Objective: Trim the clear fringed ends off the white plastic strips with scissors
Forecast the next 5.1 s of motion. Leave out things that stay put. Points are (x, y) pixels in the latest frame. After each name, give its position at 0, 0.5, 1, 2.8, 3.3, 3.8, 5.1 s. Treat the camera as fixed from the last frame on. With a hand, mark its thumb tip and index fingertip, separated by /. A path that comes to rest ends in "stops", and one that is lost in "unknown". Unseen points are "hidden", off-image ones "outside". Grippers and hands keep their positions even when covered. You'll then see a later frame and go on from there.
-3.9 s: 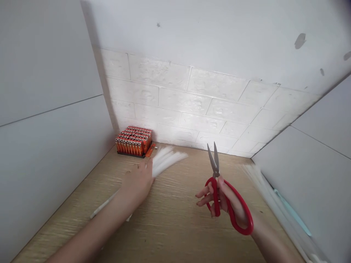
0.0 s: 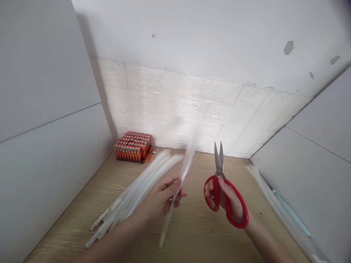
red-handled scissors: (222, 184) (208, 201) (211, 199) hidden (200, 213) hidden (200, 215)
white fringed plastic strip: (177, 191) (175, 190) (173, 188) (179, 198) (179, 196) (176, 196) (175, 199)
left hand: (185, 180)/(187, 180) (184, 182)/(179, 176) (183, 180)/(178, 185) (191, 190)/(186, 196) (190, 186)/(187, 196) (190, 189)/(188, 191) (190, 189)/(187, 192)
right hand: (218, 177)/(207, 187) (199, 202)/(194, 204) (198, 201)/(193, 201) unknown

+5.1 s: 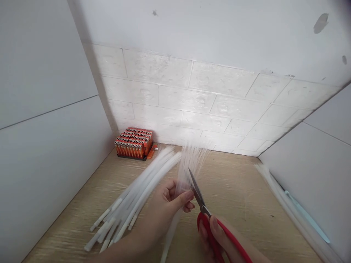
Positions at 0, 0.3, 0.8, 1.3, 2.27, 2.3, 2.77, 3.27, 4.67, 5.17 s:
red-handled scissors: (207, 217) (207, 218) (207, 217) (207, 217) (211, 214) (211, 214) (211, 212) (210, 211) (212, 209) (231, 190)
white fringed plastic strip: (180, 201) (180, 202) (181, 201) (181, 201) (179, 201) (180, 201) (190, 200) (194, 203) (185, 196) (141, 179)
left hand: (196, 191)/(192, 193) (195, 191)/(192, 194) (196, 192)/(192, 195) (196, 193)/(191, 196) (189, 181)/(191, 195) (189, 183)/(192, 197) (195, 193)/(198, 210) (199, 202)/(201, 219) (192, 189)/(191, 207) (153, 170)/(153, 169)
right hand: (202, 236)/(197, 237) (202, 237)/(198, 239) (203, 238)/(199, 242) (203, 240)/(198, 241) (214, 228)/(205, 232) (212, 226)/(205, 231) (207, 218)/(200, 224) (216, 218)/(202, 223) (206, 216)/(201, 219) (226, 180)/(222, 200)

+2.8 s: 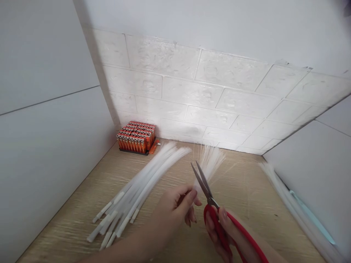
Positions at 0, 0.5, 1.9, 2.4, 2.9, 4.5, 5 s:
red-handled scissors: (214, 208) (213, 207) (215, 205) (236, 187) (233, 178) (335, 229) outside
white fringed plastic strip: (193, 196) (197, 199) (188, 192) (143, 173) (144, 177) hidden hidden
left hand: (198, 189)/(200, 205) (203, 198)/(203, 215) (196, 185)/(194, 203) (155, 164)/(155, 164) (158, 173)/(156, 153) (196, 217)/(208, 220) (198, 219)/(207, 224)
right hand: (209, 214)/(202, 219) (220, 215)/(204, 218) (209, 211)/(202, 215) (231, 177)/(225, 197) (229, 169)/(223, 186) (314, 225)/(323, 233) (327, 228)/(333, 228)

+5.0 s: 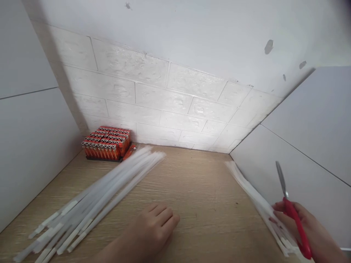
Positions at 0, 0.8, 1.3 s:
red-handled scissors: (289, 206) (291, 221) (293, 230)
white fringed plastic strip: (259, 207) (252, 210) (248, 213)
left hand: (170, 222)/(179, 226) (166, 221)/(179, 222) (176, 212)/(181, 214)

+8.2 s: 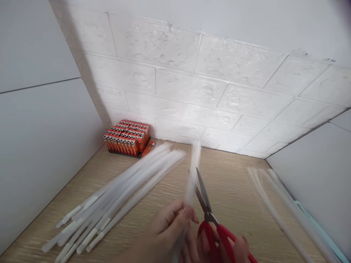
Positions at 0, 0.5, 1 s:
white fringed plastic strip: (188, 205) (177, 201) (132, 178)
left hand: (195, 206)/(195, 222) (184, 195)/(184, 187) (146, 167)/(143, 165)

